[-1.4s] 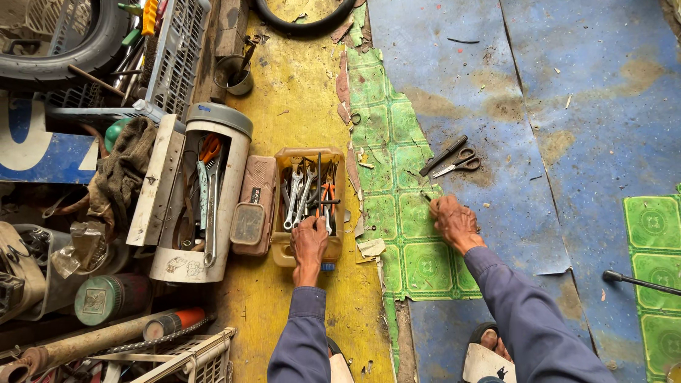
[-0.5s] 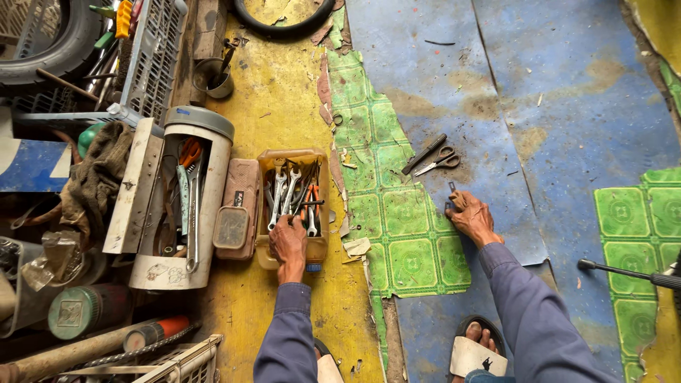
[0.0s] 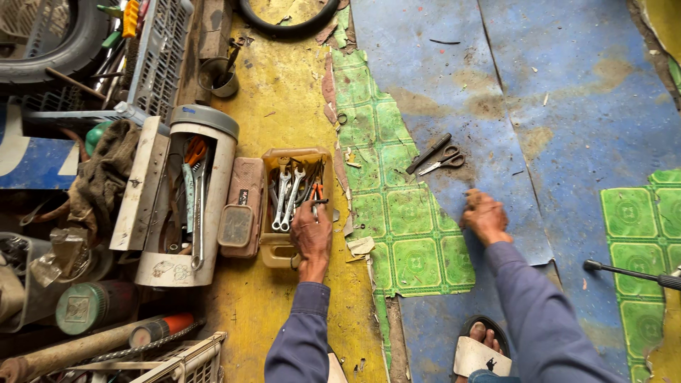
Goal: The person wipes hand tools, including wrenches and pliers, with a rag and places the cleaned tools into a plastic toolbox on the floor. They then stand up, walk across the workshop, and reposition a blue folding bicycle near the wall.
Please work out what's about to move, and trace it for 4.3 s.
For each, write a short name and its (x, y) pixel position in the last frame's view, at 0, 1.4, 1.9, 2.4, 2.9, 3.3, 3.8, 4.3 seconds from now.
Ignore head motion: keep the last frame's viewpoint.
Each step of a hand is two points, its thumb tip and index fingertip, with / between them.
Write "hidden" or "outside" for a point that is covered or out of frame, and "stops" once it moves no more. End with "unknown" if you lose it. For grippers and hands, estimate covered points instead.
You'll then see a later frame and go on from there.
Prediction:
brown rag: (469, 202) (374, 206) (379, 194) (388, 189) (347, 186) (375, 193) (417, 218) (446, 188)
small dark metal tool: (470, 186) (360, 195) (371, 204) (377, 192) (304, 180) (347, 184) (236, 206) (189, 220)
left hand: (319, 208)/(315, 205) (368, 206)/(378, 204) (368, 207)/(374, 203) (374, 209)/(380, 213) (302, 184)/(304, 189) (338, 194)/(338, 196) (253, 192)/(256, 200) (189, 225)/(185, 220)
right hand: (463, 213)/(466, 201) (371, 213)/(378, 212) (375, 201)/(375, 195) (372, 191)/(381, 200) (377, 185)/(373, 181) (397, 168)/(378, 182) (417, 190)/(422, 193) (445, 181)/(438, 175)

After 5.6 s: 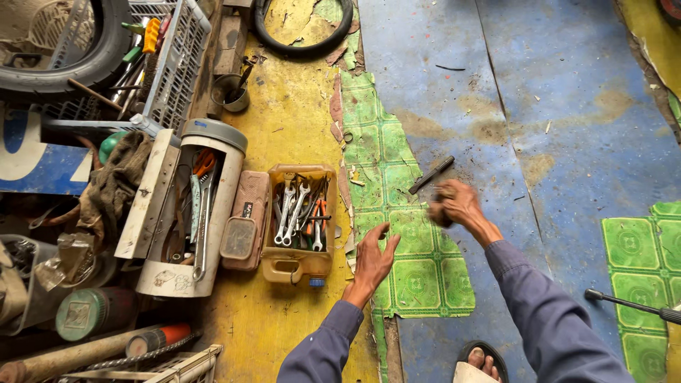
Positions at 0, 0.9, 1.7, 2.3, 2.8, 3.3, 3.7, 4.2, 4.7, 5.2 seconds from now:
brown rag: (439, 213) (382, 221) (371, 224) (435, 209) (451, 203) (439, 197) (356, 234) (352, 203) (387, 191) (385, 184)
black-handled scissors: hidden (375, 195) (363, 220) (315, 210) (296, 225) (281, 215) (280, 203) stops
dark flat metal file: (431, 174) (431, 174) (431, 174) (431, 174) (434, 179) (425, 171) (342, 198) (326, 201) (375, 216) (374, 213)
left hand: (397, 236)/(387, 222) (377, 224)/(388, 232) (355, 217)/(360, 223) (294, 215)/(299, 224) (288, 226)/(296, 220) (272, 226)/(279, 229) (285, 205)/(277, 205) (337, 215)/(344, 218) (371, 225)/(373, 228) (371, 221)/(377, 230)
right hand: (444, 198)/(438, 186) (377, 202)/(389, 211) (372, 208)/(370, 205) (435, 191)/(440, 183) (449, 200)/(444, 176) (438, 190)/(445, 190) (355, 210)/(352, 219) (361, 193)/(353, 199) (395, 173)/(384, 181) (382, 177)/(375, 174)

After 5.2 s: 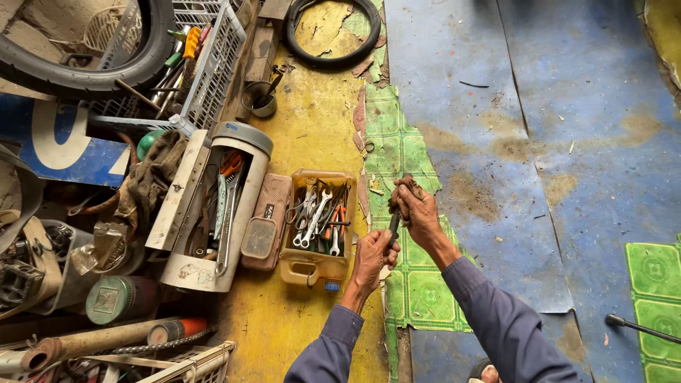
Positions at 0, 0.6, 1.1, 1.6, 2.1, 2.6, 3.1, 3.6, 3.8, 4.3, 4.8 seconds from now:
brown rag: (404, 195) (388, 206) (351, 245) (371, 241) (348, 237) (379, 221) (376, 184) (350, 178) (358, 222) (386, 268) (443, 237)
dark flat metal file: (395, 221) (382, 188) (330, 225) hidden hidden hidden hidden hidden hidden hidden hidden
left hand: (388, 230)/(393, 239) (374, 232)/(377, 237) (332, 219)/(343, 224) (325, 218)/(320, 214) (312, 227)/(308, 212) (314, 217)/(308, 214) (366, 182)/(366, 182) (345, 166)/(360, 161) (352, 197)/(360, 196) (378, 227)/(381, 236) (414, 176)/(430, 180)
right hand: (401, 188)/(395, 184) (379, 203)/(373, 205) (347, 241)/(345, 248) (362, 242)/(366, 242) (352, 240)/(342, 235) (370, 223)/(381, 216) (378, 172)/(375, 182) (360, 206)/(351, 184) (360, 236)/(356, 221) (416, 247)/(421, 246) (512, 226)/(509, 243)

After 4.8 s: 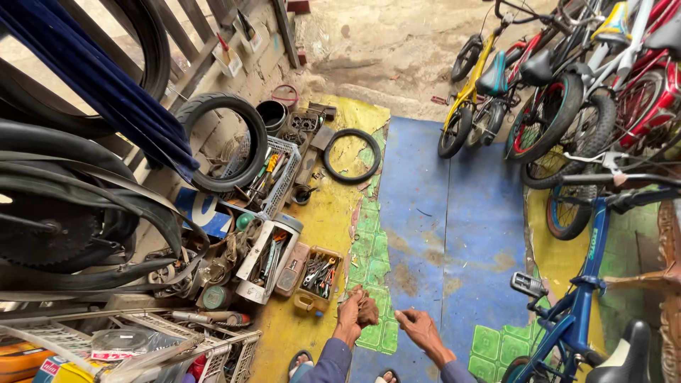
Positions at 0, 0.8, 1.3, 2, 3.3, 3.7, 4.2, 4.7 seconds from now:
brown rag: (366, 310) (365, 244) (350, 219) (350, 188) (356, 231) (351, 229) (361, 208) (321, 145)
black bicycle inner tube: (352, 156) (352, 156) (352, 156) (352, 156) (352, 156) (357, 161) (366, 147) (345, 104)
left hand: (362, 283)/(367, 286) (358, 222)/(362, 221) (340, 200)/(344, 204) (338, 174)/(342, 176) (346, 218)/(345, 224) (349, 216)/(349, 220) (355, 195)/(353, 195) (310, 133)/(307, 132)
right hand: (394, 311)/(397, 316) (381, 225)/(384, 232) (369, 203)/(375, 211) (365, 165)/(367, 168) (360, 205)/(356, 201) (361, 210)/(357, 202) (381, 164)/(380, 159) (340, 87)/(343, 93)

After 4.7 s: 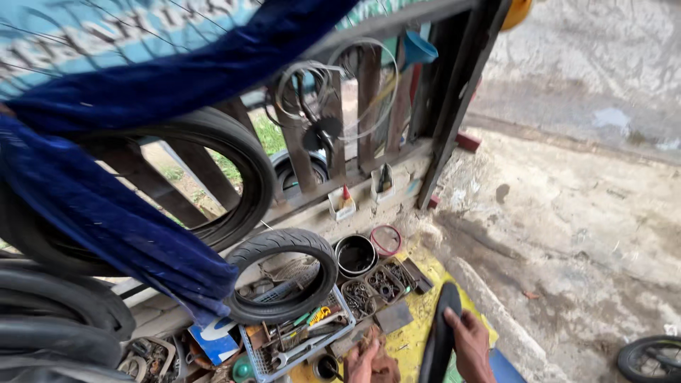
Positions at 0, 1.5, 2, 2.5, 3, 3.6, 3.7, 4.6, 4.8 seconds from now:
brown rag: (378, 360) (306, 297) (328, 313) (341, 360) outside outside outside outside outside
black bicycle inner tube: (441, 335) (323, 163) stops
left hand: (375, 335)/(376, 324) (297, 279)/(297, 266) (316, 293)/(318, 283) (324, 327)/(337, 330) (356, 362)/(364, 367) (320, 350)/(328, 360) (323, 347)/(330, 353) outside outside
right hand: (448, 310)/(448, 313) (330, 122)/(329, 130) (389, 178)/(392, 190) (384, 345)/(382, 348) outside outside outside outside outside

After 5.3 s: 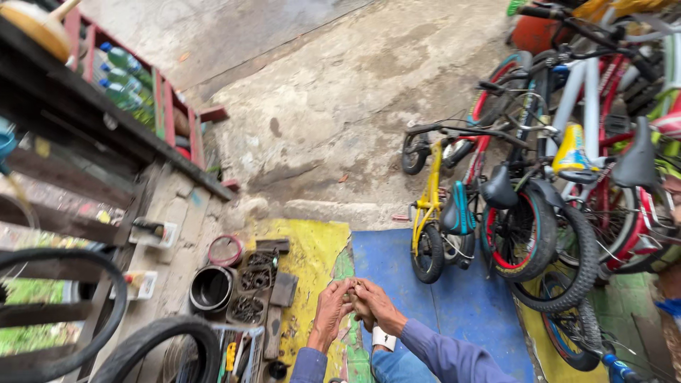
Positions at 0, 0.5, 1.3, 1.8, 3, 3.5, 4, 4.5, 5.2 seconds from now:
brown rag: (356, 301) (412, 297) outside outside outside outside outside outside outside
left hand: (347, 282)/(353, 285) (411, 280)/(410, 284) outside outside outside outside outside outside outside
right hand: (359, 288)/(349, 286) (424, 285)/(419, 291) outside outside outside outside outside outside outside

